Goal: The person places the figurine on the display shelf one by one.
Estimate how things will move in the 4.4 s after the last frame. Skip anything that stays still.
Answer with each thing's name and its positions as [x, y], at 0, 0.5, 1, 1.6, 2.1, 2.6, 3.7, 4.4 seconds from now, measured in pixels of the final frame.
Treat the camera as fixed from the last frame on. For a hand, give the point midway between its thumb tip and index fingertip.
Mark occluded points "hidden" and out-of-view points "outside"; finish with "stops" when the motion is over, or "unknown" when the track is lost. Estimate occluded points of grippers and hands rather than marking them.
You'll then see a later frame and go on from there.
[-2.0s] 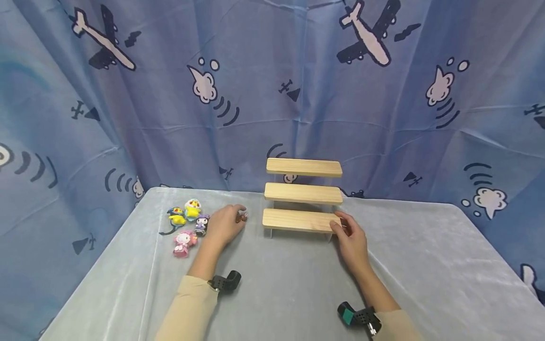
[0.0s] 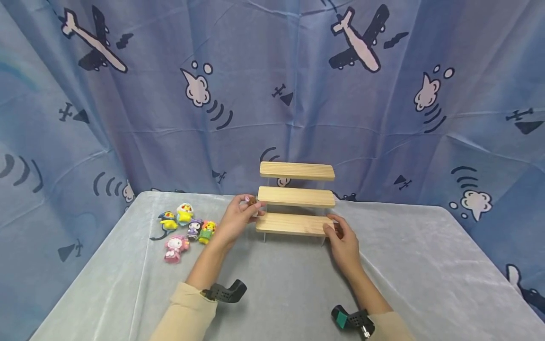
small brown figurine: [250, 201] [251, 197] [261, 199] [292, 196] [301, 200] [314, 216] [315, 220] [315, 221]
left hand: [267, 201] [268, 198] [277, 201] [308, 196] [318, 202] [330, 216] [328, 217] [290, 206]

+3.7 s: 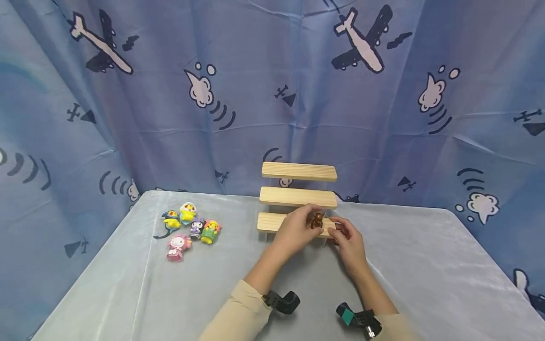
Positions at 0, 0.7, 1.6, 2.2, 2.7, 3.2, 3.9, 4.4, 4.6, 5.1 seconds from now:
yellow and green figurine with pink hat: [210, 231] [210, 231] [210, 231] [210, 231] [213, 232] [218, 233] [224, 235] stops
left hand: [330, 218] [291, 207] [235, 209] [224, 211] [228, 217] [233, 219] [238, 224] [241, 227] stops

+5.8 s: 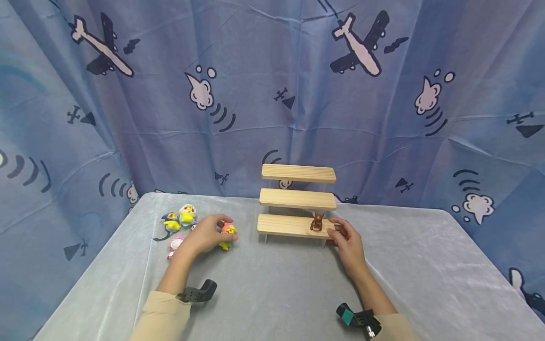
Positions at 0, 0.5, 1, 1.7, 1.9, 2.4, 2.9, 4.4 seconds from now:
yellow and green figurine with pink hat: [227, 236] [230, 231] [233, 228] [236, 228] [237, 228] [237, 230] stops
left hand: [244, 229] [246, 224] [248, 220] [252, 221] [252, 222] [253, 223] [254, 225] [256, 228]

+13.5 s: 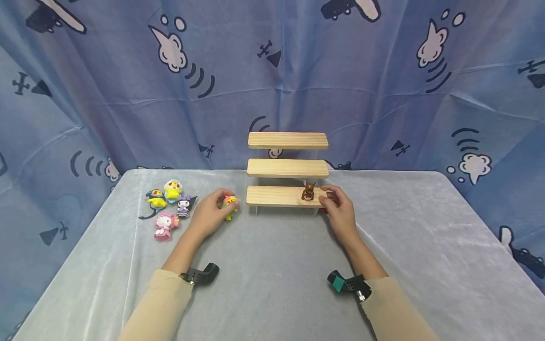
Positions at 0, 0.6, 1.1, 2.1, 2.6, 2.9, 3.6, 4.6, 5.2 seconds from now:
yellow and green figurine with pink hat: [230, 207] [229, 207] [227, 204] [226, 188] [237, 184] [248, 179] [270, 176] [276, 187] [276, 188]
left hand: [246, 199] [246, 199] [243, 195] [239, 182] [247, 180] [258, 174] [282, 171] [289, 183] [288, 184]

